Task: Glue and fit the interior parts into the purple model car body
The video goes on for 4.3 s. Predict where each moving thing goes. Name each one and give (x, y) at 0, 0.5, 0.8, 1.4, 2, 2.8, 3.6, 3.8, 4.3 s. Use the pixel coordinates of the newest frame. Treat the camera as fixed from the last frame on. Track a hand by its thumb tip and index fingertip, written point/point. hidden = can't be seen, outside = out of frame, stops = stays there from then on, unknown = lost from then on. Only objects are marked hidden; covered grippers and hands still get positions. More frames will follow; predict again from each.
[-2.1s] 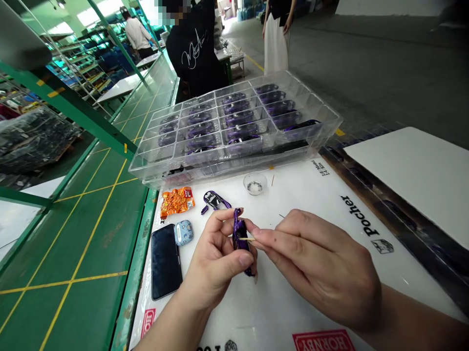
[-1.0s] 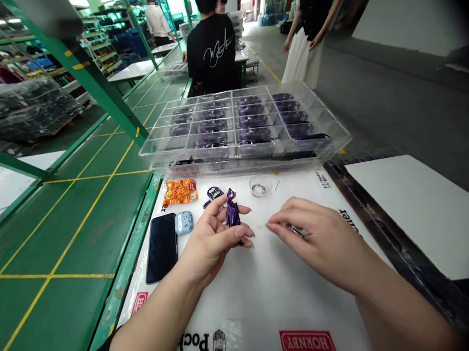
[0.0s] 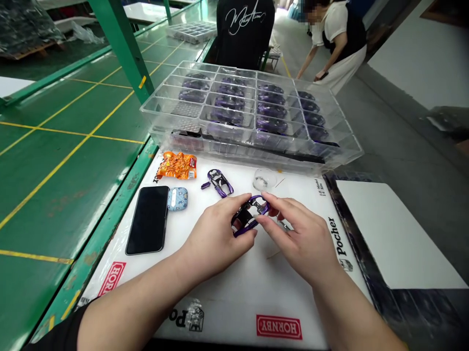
purple model car body: (250, 214) (253, 210) (258, 204) (260, 206) (260, 206) (263, 210) (261, 208) (267, 212) (288, 236)
left hand: (251, 228)/(255, 198) (251, 225)/(253, 195) (252, 220)/(248, 187) (251, 219)/(254, 188) (252, 221)/(251, 188) (254, 217)/(260, 202) (252, 223)/(253, 202) (261, 231)/(258, 205) (269, 259)/(278, 218)
right hand: (259, 216)/(258, 195) (262, 215)/(264, 200) (281, 210)/(284, 195) (285, 209)/(285, 191) (283, 210)/(286, 191) (287, 213)/(288, 194) (285, 211)/(285, 192) (264, 232)/(275, 188) (265, 264)/(275, 217)

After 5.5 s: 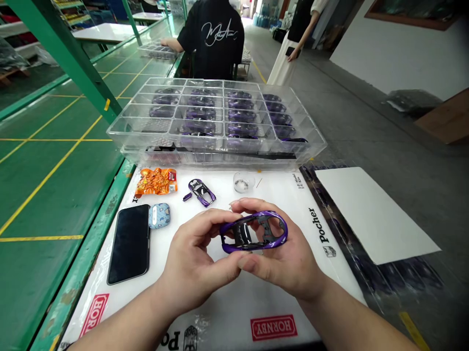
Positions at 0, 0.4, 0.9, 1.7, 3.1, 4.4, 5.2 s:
purple model car body: (254, 232) (251, 232) (254, 241) (255, 243) (241, 216) stops
left hand: (250, 257)/(243, 223) (244, 250)/(241, 223) (247, 258)/(247, 229) (251, 266)/(245, 230) (236, 233)/(230, 202) (230, 235)/(226, 201) (233, 231)/(224, 201)
right hand: (239, 264)/(244, 205) (240, 259)/(244, 205) (257, 287)/(251, 223) (253, 274)/(250, 227) (255, 231)/(258, 189) (257, 226)/(258, 195) (257, 220)/(258, 195)

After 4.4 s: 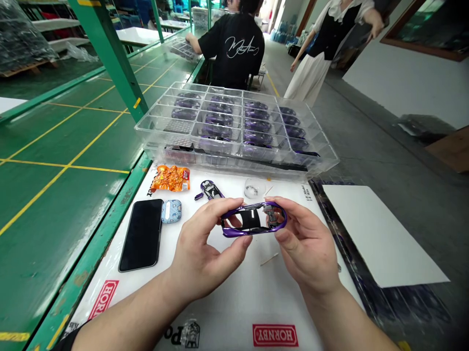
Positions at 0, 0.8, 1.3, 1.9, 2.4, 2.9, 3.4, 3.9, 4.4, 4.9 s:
purple model car body: (254, 219) (255, 218) (258, 216) (263, 220) (266, 223) (265, 224) (244, 204) (247, 212) (249, 206) (249, 206)
left hand: (245, 236)/(246, 203) (247, 233)/(240, 203) (255, 223)/(245, 208) (261, 229)/(255, 219) (265, 233)/(264, 230) (268, 237)/(267, 230) (246, 221)/(233, 195) (238, 224)/(238, 199) (244, 225)/(239, 199) (245, 227)/(236, 200)
right hand: (272, 231)/(276, 201) (272, 225)/(276, 201) (263, 223)/(270, 200) (266, 222)/(273, 207) (265, 225)/(276, 216) (264, 228)/(276, 212) (269, 218)/(272, 204) (256, 227)/(248, 221) stops

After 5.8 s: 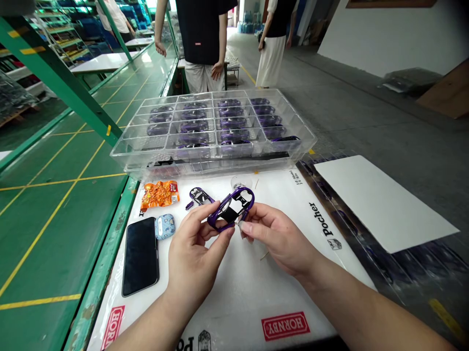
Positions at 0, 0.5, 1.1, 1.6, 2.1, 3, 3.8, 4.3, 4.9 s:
purple model car body: (232, 208) (230, 207) (234, 210) (234, 209) (234, 210) (230, 215) (234, 220) (243, 221) (228, 221)
left hand: (232, 227)/(220, 205) (233, 226)/(217, 204) (239, 229)/(223, 205) (238, 229)/(224, 204) (239, 229)/(226, 207) (229, 230)/(220, 207) (236, 233)/(225, 205) (247, 238)/(240, 218) (229, 229)/(238, 220)
right hand: (237, 224)/(234, 223) (236, 224)/(233, 224) (245, 210)/(243, 205) (244, 212)/(246, 208) (242, 212)/(248, 207) (249, 221)/(248, 192) (247, 228)/(244, 199) (248, 221)/(246, 199) (259, 205)/(257, 214)

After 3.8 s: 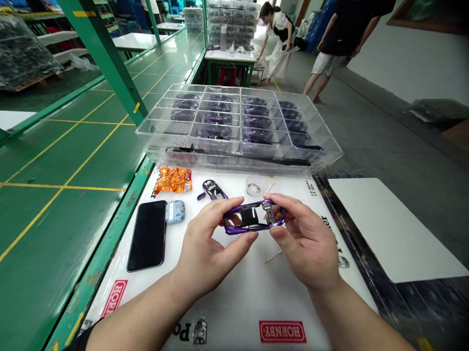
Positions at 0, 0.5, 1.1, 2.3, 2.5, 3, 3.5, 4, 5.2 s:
purple model car body: (254, 216) (261, 220) (248, 217) (248, 217) (260, 231) (264, 237) (263, 232) (254, 226) (255, 233)
wooden toothpick: (273, 257) (273, 257) (273, 257) (277, 218) (281, 217) (284, 221) (280, 213) (274, 223) (268, 240)
left hand: (253, 231)/(246, 201) (263, 237)/(256, 217) (251, 225)/(257, 218) (253, 227)/(257, 213) (262, 243)/(270, 221) (267, 256)/(277, 229) (267, 251)/(275, 226) (260, 241)/(266, 216) (262, 262)/(271, 216)
right hand: (265, 227)/(269, 198) (268, 221)/(268, 199) (280, 207)/(274, 216) (277, 219)/(275, 223) (268, 228)/(276, 220) (264, 234)/(279, 226) (272, 231)/(276, 216) (282, 229)/(277, 226) (298, 255)/(278, 244)

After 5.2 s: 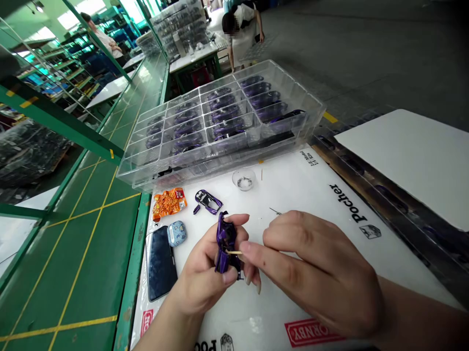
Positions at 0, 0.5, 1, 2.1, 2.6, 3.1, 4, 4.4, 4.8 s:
purple model car body: (226, 246) (231, 249) (234, 250) (234, 251) (232, 241) (229, 238) (230, 237) (232, 233) (231, 232)
wooden toothpick: (235, 253) (238, 257) (240, 250) (242, 248) (244, 243) (246, 238) (243, 228) stops
left hand: (239, 276)/(243, 220) (245, 286)/(249, 222) (215, 286)/(256, 223) (225, 269)/(254, 225) (232, 268)/(248, 222) (240, 264)/(247, 226) (238, 244)/(250, 228) (241, 242)/(249, 221) (243, 245)/(249, 224)
right hand: (271, 261)/(244, 255) (278, 270)/(246, 261) (279, 262)/(249, 252) (270, 248)/(249, 245) (264, 241)/(251, 238) (263, 235)/(244, 236) (254, 228)/(245, 227) stops

